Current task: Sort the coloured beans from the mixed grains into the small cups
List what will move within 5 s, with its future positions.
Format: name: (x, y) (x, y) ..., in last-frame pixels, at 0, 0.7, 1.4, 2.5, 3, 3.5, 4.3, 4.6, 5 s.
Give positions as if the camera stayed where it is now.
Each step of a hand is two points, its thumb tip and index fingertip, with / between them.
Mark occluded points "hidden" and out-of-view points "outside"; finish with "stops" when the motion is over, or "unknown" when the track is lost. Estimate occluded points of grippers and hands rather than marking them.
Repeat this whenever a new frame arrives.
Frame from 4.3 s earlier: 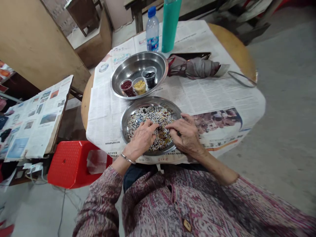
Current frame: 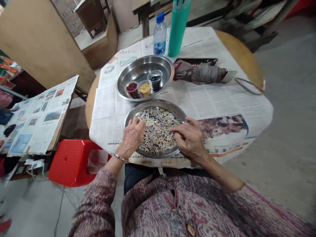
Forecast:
left hand: (143, 127)/(144, 126) (151, 126)/(148, 115) (161, 128)/(160, 119) (153, 124)/(157, 125) (156, 149)/(162, 143) (169, 128)/(172, 117) (155, 132)/(149, 129) (169, 136)/(170, 129) (164, 120)/(161, 111)
right hand: (176, 132)/(169, 134) (175, 132)/(169, 133) (175, 131)/(169, 133) (179, 129)/(171, 125) (178, 129)/(169, 126) (179, 129)/(173, 122) (177, 129)/(171, 125) stops

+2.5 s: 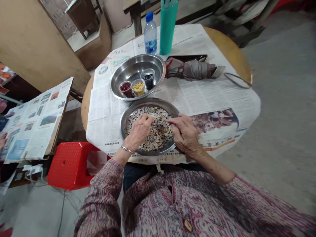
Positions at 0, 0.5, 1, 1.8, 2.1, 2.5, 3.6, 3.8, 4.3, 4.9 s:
left hand: (148, 123)/(152, 123) (152, 146)/(158, 140) (164, 125)/(166, 115) (151, 130)/(145, 127) (164, 133)/(165, 127) (158, 118)/(156, 109) (148, 117)/(149, 113) (141, 124)/(138, 121) (159, 126)/(165, 121) (147, 141)/(148, 143)

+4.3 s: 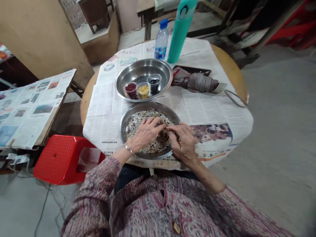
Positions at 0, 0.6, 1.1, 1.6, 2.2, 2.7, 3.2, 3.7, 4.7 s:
left hand: (159, 130)/(165, 127) (146, 144)/(146, 145) (138, 145)/(140, 148) (136, 144)/(138, 144) (134, 144)/(134, 139) (137, 144)/(139, 142) (137, 144)/(139, 143) (137, 143)/(138, 143) (137, 144)/(137, 145)
right hand: (171, 133)/(165, 130) (169, 135)/(163, 133) (152, 140)/(149, 139) (150, 135)/(146, 137) (134, 137)/(133, 137) (155, 147)/(152, 139) (145, 117)/(145, 114) (147, 141)/(143, 138) (155, 124)/(154, 124)

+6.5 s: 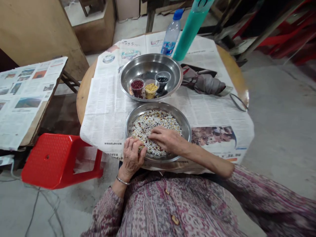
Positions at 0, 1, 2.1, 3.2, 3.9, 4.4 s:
left hand: (144, 147)/(144, 146) (145, 147)/(145, 146) (144, 147)/(143, 146) (152, 133)/(145, 120) (149, 138)/(154, 133) (147, 141)/(150, 142)
right hand: (153, 139)/(148, 140) (157, 124)/(153, 124) (152, 136)/(148, 135) (170, 136)/(165, 126) (158, 136)/(153, 136) (155, 132)/(151, 128)

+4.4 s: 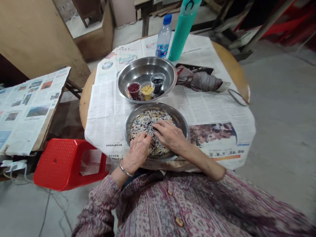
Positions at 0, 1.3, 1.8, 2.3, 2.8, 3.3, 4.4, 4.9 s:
left hand: (147, 142)/(150, 143) (162, 149)/(165, 145) (165, 121)/(156, 112) (156, 132)/(157, 132) (152, 137)/(155, 138) (143, 143)/(144, 147) (144, 143)/(142, 151) (143, 143)/(144, 143)
right hand: (154, 132)/(150, 129) (169, 135)/(162, 134) (179, 133)/(171, 127) (179, 133)/(173, 126) (162, 124)/(158, 125) (145, 102)/(141, 103) (137, 105)/(136, 107) (154, 122)/(149, 124)

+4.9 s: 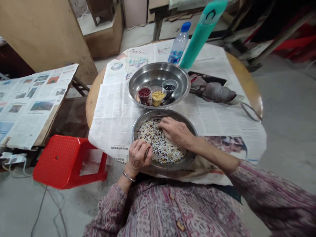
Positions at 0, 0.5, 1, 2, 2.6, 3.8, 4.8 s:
right hand: (163, 128)/(157, 129) (162, 153)/(163, 157) (152, 126)/(150, 123) (167, 134)/(165, 134) (163, 128)/(158, 127) (158, 156)/(156, 158) (161, 122)/(158, 123)

